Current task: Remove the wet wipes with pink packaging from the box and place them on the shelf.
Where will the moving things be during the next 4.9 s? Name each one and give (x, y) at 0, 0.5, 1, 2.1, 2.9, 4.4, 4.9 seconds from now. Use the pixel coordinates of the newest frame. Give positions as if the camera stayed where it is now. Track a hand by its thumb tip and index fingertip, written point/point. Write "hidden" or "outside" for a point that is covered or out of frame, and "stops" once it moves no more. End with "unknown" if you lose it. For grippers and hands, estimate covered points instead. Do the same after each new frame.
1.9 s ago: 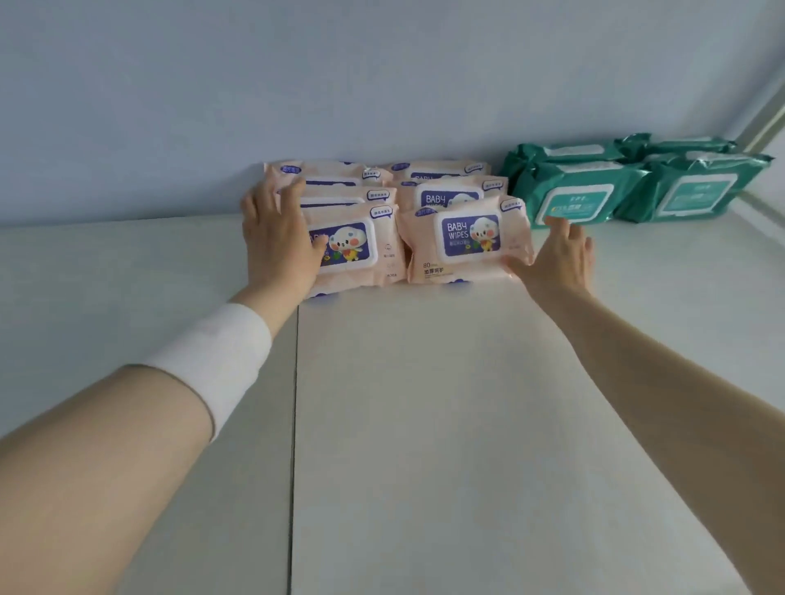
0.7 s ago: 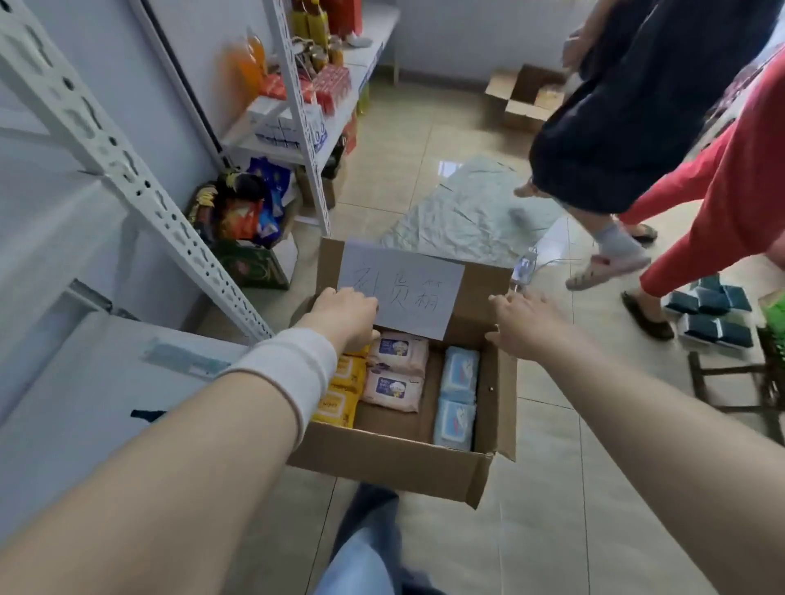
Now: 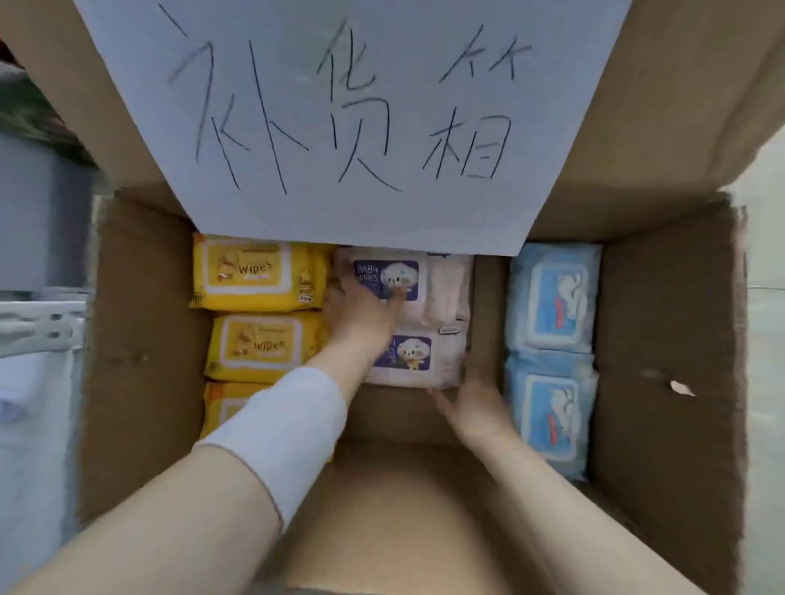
pink baby wipes pack: (402, 282) (414, 284) (444, 295) hidden hidden hidden hidden
pink baby wipes pack: (411, 353) (415, 363) (450, 397) hidden hidden hidden hidden
left hand: (403, 290)/(345, 258) (414, 275)/(350, 271) (435, 288)/(404, 285) unknown
right hand: (428, 384)/(463, 356) (408, 368)/(422, 357) (455, 402)/(474, 391) unknown

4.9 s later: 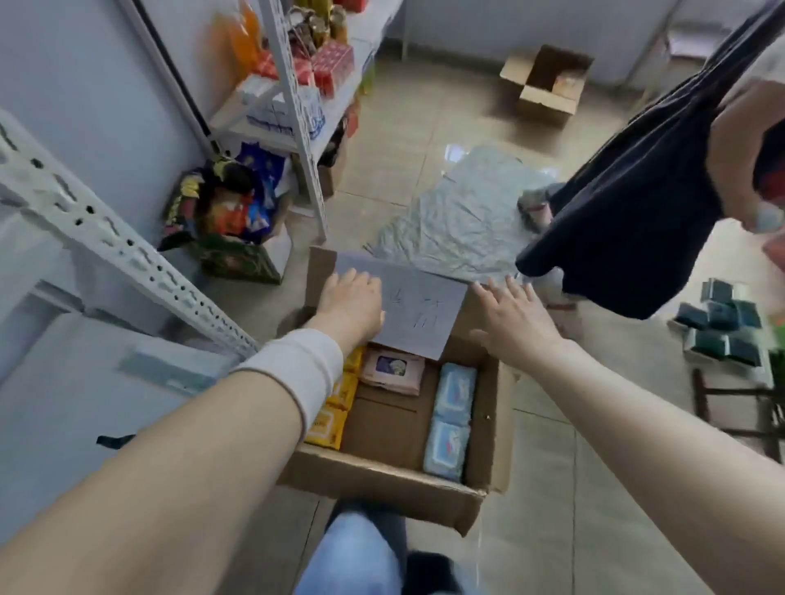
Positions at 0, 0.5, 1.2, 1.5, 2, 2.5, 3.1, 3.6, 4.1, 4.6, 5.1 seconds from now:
pink baby wipes pack: (392, 369) (392, 369) (398, 414) (389, 423) (407, 427) (424, 441) outside outside outside outside outside
pink baby wipes pack: hidden hidden (398, 379) (403, 382) (403, 383) (342, 384) hidden hidden hidden hidden hidden
left hand: (385, 306)/(375, 278) (385, 377)/(377, 361) (396, 370)/(365, 354) (397, 370)/(366, 356) (390, 371)/(385, 375) (324, 375)/(320, 378) unknown
right hand: (469, 324)/(476, 273) (402, 395)/(421, 393) (402, 417)/(407, 416) (390, 422)/(396, 423) (410, 428)/(415, 425) (426, 448)/(433, 440) outside outside outside outside (300, 478)/(257, 393)

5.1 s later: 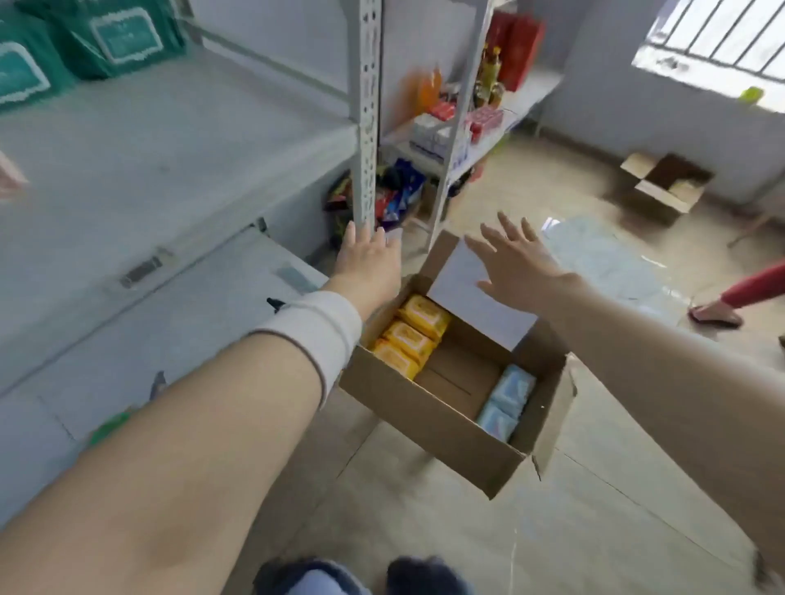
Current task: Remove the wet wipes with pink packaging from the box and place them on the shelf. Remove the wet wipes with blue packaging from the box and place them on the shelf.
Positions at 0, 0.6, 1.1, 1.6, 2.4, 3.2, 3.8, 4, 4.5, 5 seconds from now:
blue wipes pack: (497, 422) (497, 422) (497, 422) (495, 430) (460, 391) (452, 377) (433, 385) (391, 479) outside hidden
blue wipes pack: (513, 388) (513, 388) (513, 388) (513, 391) (509, 393) (495, 399) (526, 367) (524, 417) outside hidden
left hand: (390, 261)/(395, 231) (491, 399)/(476, 384) (508, 421)/(486, 413) (501, 442)/(470, 433) (461, 383)/(438, 380) (455, 372)/(431, 376) (436, 386)/(427, 392) (395, 493)/(366, 495) unknown
right hand: (473, 277)/(466, 226) (545, 384)/(538, 354) (536, 390)/(517, 368) (522, 394)/(497, 377) (516, 394)/(495, 383) (499, 397)/(503, 393) (533, 372)/(526, 361) (539, 411)/(520, 403) outside unknown

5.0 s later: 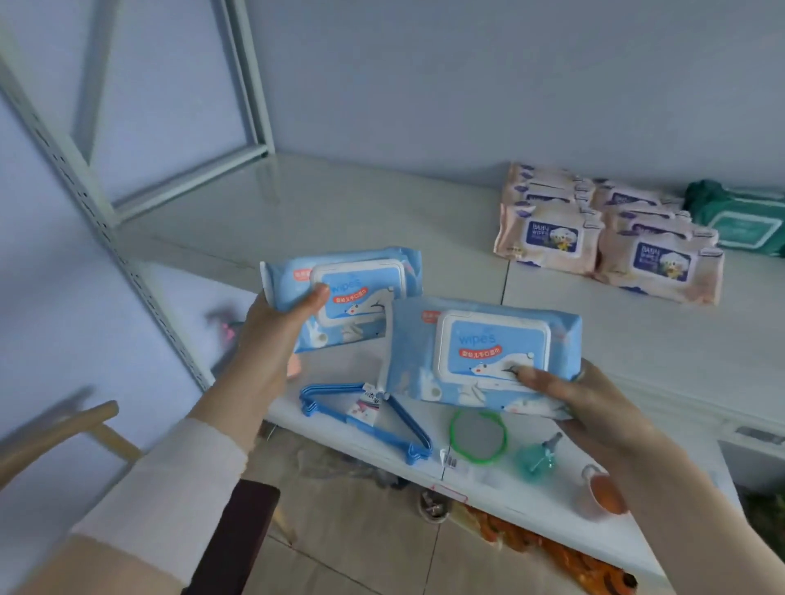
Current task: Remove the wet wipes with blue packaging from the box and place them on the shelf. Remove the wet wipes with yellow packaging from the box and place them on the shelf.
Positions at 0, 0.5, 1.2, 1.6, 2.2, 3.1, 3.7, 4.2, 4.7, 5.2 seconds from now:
blue wipes pack: (343, 298) (366, 195) (464, 169) (479, 165) (485, 159) stops
blue wipes pack: (483, 356) (416, 220) (454, 198) (462, 190) (465, 184) stops
left hand: (327, 288)/(320, 278) (357, 188)/(354, 181) (451, 161)/(451, 155) (462, 159)/(459, 147) (476, 131)/(479, 120) outside outside outside outside outside
right hand: (522, 388)/(499, 356) (421, 216)/(427, 213) (462, 206)/(492, 175) (482, 196)/(502, 170) (497, 157)/(520, 144) outside outside outside outside outside

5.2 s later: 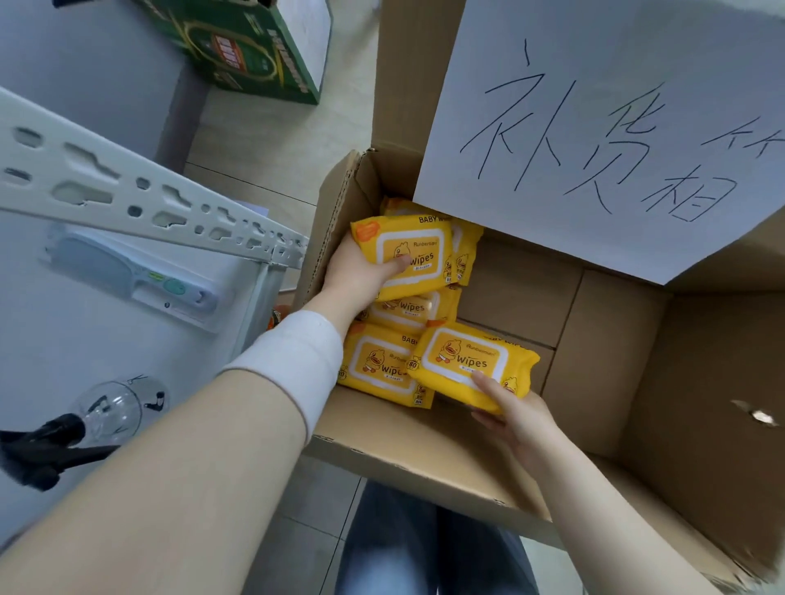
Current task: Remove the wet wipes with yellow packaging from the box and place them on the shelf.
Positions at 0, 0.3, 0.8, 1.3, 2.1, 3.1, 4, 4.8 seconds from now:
yellow baby wipes pack: (402, 254) (358, 250) (356, 285) (443, 325) (463, 330) hidden hidden hidden
yellow baby wipes pack: (473, 364) (472, 370) (526, 371) (607, 370) (623, 391) hidden hidden hidden
left hand: (416, 259)/(383, 237) (373, 255)/(333, 228) (369, 289)/(329, 261) (451, 325)/(420, 297) (471, 328)/(443, 294) unknown
right hand: (473, 374)/(478, 370) (471, 380)/(479, 373) (549, 398)/(537, 372) (611, 385)/(609, 364) (660, 421)/(617, 385) unknown

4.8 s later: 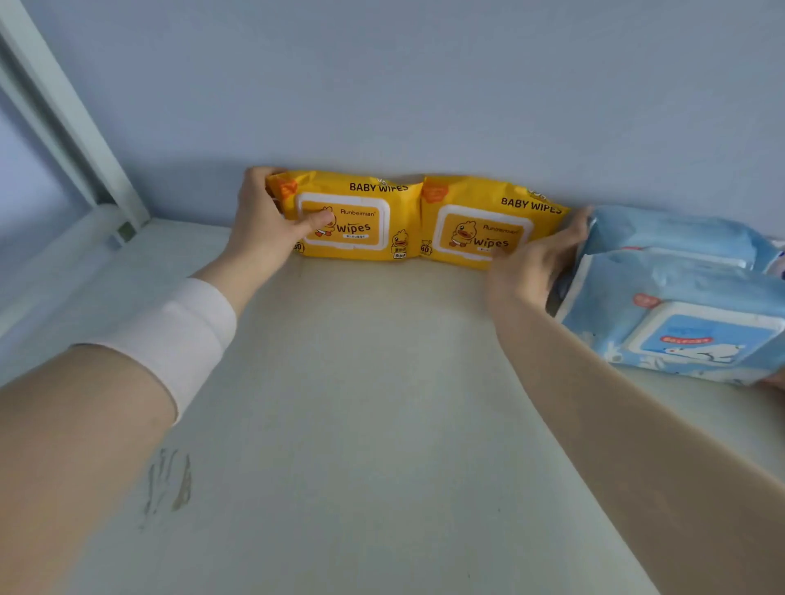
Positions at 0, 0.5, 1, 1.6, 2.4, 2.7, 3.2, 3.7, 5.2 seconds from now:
yellow baby wipes pack: (346, 218) (367, 239) stops
yellow baby wipes pack: outside outside outside outside outside outside outside outside (342, 411)
yellow baby wipes pack: outside outside outside outside outside outside outside hidden (566, 349)
left hand: (330, 215)/(280, 171) (419, 234)/(432, 162) unknown
right hand: (524, 238)/(592, 211) (505, 289)/(544, 233) unknown

